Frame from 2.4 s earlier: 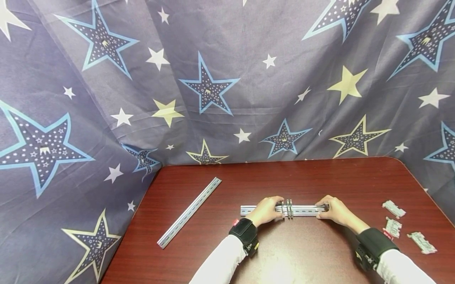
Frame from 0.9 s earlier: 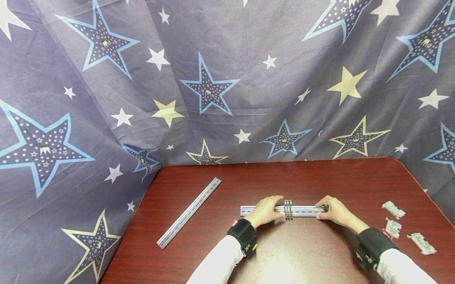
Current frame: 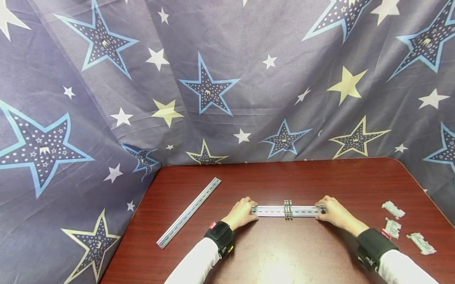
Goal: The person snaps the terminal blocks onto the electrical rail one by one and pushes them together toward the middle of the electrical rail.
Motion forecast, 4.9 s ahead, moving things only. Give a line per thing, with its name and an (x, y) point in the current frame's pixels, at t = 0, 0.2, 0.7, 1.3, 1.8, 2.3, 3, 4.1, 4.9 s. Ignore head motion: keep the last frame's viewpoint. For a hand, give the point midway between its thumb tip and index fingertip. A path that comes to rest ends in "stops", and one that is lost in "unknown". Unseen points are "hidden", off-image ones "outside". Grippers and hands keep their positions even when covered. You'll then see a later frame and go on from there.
metal rail with terminal blocks: (284, 211) (284, 211) (284, 210) (283, 204) (281, 198) (280, 193) (279, 189) (277, 185) (277, 186)
gray terminal block: (286, 209) (286, 209) (286, 209) (284, 203) (282, 197) (281, 191) (279, 187) stops
left hand: (248, 210) (246, 211) (246, 211) (244, 205) (244, 199) (243, 195) (243, 190) unknown
right hand: (306, 211) (305, 211) (305, 211) (302, 205) (300, 199) (297, 193) (296, 188) (294, 185) (293, 184)

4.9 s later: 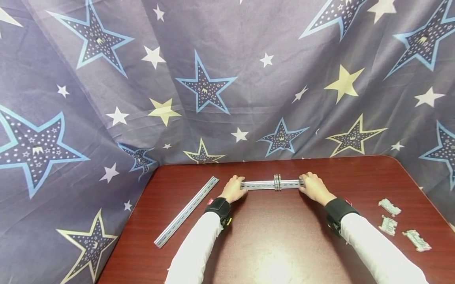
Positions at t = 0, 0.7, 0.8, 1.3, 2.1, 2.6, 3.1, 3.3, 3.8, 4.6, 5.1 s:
bare slotted metal rail: (188, 211) (188, 211) (188, 211) (187, 210) (188, 210) (187, 210) (189, 210) (191, 207) (206, 199) (238, 200) (251, 207)
left hand: (237, 183) (211, 187) (206, 189) (191, 198) (186, 206) (184, 207) (185, 207) (187, 204) (202, 197) (232, 200) (244, 207)
right hand: (291, 182) (299, 195) (302, 197) (306, 203) (311, 209) (311, 211) (312, 213) stops

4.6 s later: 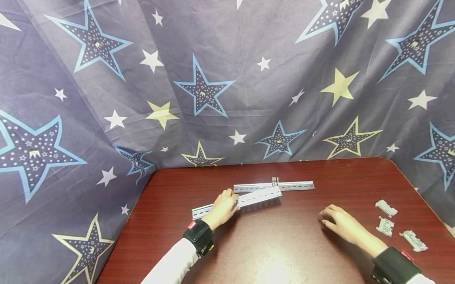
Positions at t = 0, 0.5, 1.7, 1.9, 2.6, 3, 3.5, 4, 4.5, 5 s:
bare slotted metal rail: (237, 203) (250, 210) (262, 217) (262, 218) (263, 218) (263, 218) (264, 218) (263, 218) (265, 218) (272, 215)
left hand: (230, 202) (243, 209) (253, 218) (253, 218) (250, 217) (240, 217) (227, 219) (224, 220) (225, 219) (232, 216)
right hand: (311, 217) (312, 217) (311, 219) (310, 219) (302, 216) (295, 214) (287, 215) (283, 217) (283, 215) (290, 213)

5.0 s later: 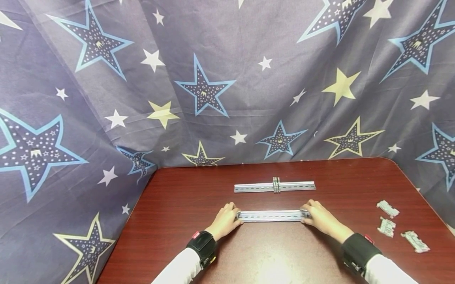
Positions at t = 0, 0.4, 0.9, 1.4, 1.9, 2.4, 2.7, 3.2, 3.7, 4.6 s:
bare slotted metal rail: (273, 215) (277, 214) (280, 211) stops
left hand: (233, 216) (237, 214) (240, 212) stops
right hand: (291, 214) (295, 212) (298, 209) (299, 208) (299, 208) (311, 204) (329, 202) (355, 200) (371, 203) (376, 205)

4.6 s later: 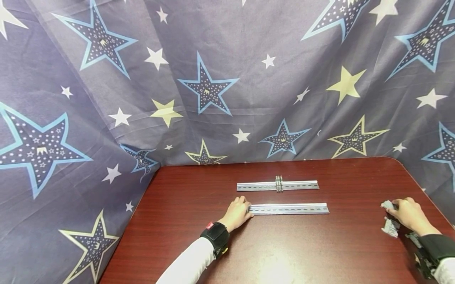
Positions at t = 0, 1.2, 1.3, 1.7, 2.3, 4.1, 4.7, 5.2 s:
gray terminal block: (391, 207) (391, 202) (390, 201) (390, 201) (388, 198) (345, 193) (317, 195) (299, 196)
right hand: (381, 205) (379, 202) (381, 202) (379, 200) (378, 200) (331, 188) (306, 190) (289, 191)

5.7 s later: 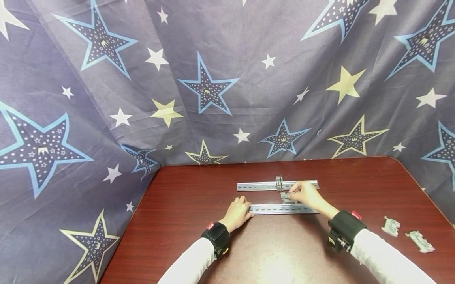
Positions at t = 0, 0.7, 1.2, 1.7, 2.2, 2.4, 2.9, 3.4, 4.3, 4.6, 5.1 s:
gray terminal block: (288, 198) (279, 201) (276, 205) (277, 206) (274, 203) (270, 203) (264, 207) (264, 206) (261, 205) stops
right hand: (281, 194) (270, 193) (264, 200) (268, 204) (266, 201) (263, 202) (256, 206) (256, 205) (253, 202) stops

